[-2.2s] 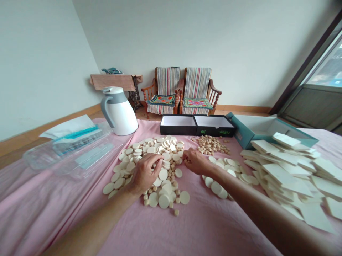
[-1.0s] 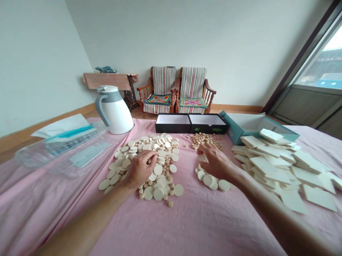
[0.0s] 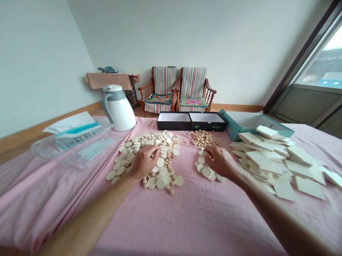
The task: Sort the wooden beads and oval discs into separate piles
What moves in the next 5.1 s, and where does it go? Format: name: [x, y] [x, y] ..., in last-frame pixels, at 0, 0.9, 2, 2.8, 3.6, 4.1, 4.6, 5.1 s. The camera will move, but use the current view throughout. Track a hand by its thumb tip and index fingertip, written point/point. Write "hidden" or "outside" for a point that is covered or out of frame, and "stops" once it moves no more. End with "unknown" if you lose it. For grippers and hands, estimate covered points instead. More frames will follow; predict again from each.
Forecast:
right hand: [208, 155]/[206, 158] [205, 162]/[201, 156] [178, 169]/[172, 164] [199, 156]/[195, 156] [202, 148]/[197, 148] [185, 161]/[182, 162] [201, 139]/[196, 139] [183, 156]/[181, 157]

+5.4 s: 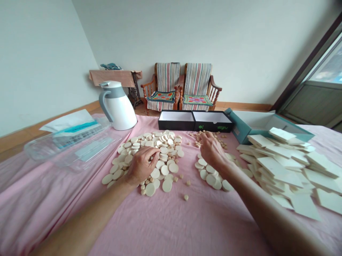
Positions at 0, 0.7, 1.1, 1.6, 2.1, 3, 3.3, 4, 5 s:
pale wooden disc: hidden hidden hidden hidden hidden hidden hidden [176, 167] [194, 167]
right hand: [204, 147]/[198, 144] [204, 156]/[198, 155] [187, 171]/[184, 170] [205, 149]/[199, 147] [181, 179]/[177, 178] [190, 206]/[183, 205] [199, 163]/[193, 163] [182, 172]/[176, 167] [196, 172]/[190, 167]

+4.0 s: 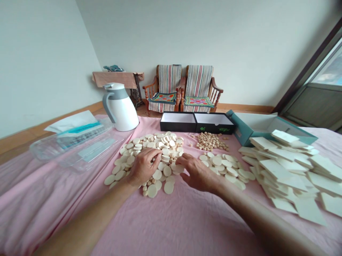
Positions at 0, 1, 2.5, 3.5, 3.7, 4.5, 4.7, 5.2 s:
pale wooden disc: [178, 169] [196, 169] hidden hidden hidden hidden hidden hidden
left hand: [160, 155]/[163, 154] [160, 155]/[163, 154] [160, 155]/[163, 155] [165, 178]/[177, 175] [169, 177]/[176, 175] [192, 162]/[195, 160] [185, 156]/[187, 157] [185, 152]/[185, 155]
right hand: [185, 173]/[178, 168] [199, 173]/[192, 168] [193, 182]/[185, 176] [222, 161]/[218, 159] [223, 161]/[218, 160] [226, 162]/[220, 160] stops

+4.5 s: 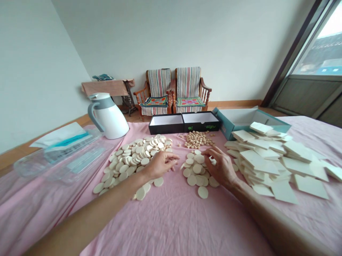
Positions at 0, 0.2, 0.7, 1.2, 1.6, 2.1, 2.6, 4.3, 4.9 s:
left hand: [177, 161]/[181, 159] [172, 156]/[174, 158] [171, 153]/[172, 156] [163, 153]/[166, 155] [164, 155]/[168, 155] [165, 155]/[169, 156] [168, 151]/[168, 150] [168, 158]/[171, 160] [173, 147]/[177, 147]

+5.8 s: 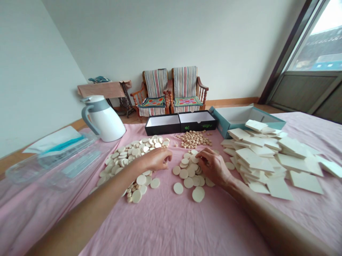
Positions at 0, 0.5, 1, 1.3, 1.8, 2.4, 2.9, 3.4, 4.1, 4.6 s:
left hand: [165, 165]/[169, 163] [170, 139]/[176, 136] [158, 163]/[162, 164] [157, 162]/[163, 165] [173, 147]/[177, 148] [189, 151]/[190, 152] [180, 139]/[183, 138] [142, 161]/[146, 157] [134, 163]/[140, 160] [132, 162]/[138, 159]
right hand: [202, 160]/[197, 160] [202, 159]/[197, 160] [201, 160]/[197, 161] [203, 159]/[198, 160] [205, 156]/[199, 156] [208, 154]/[202, 154] [207, 154]/[202, 154] [181, 168]/[176, 167] [189, 142]/[186, 143] [161, 139]/[159, 138]

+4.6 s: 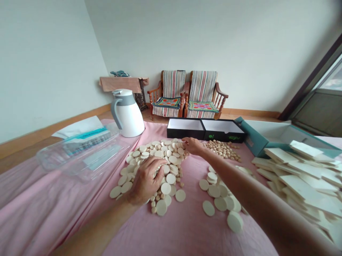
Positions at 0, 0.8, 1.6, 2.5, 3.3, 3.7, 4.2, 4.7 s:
right hand: [185, 143]/[181, 142] [208, 165]/[197, 164] [209, 157]/[203, 157] [210, 155]/[206, 154] [209, 157]/[205, 155] [197, 161]/[191, 159] [194, 165]/[189, 165] [214, 148]/[210, 148]

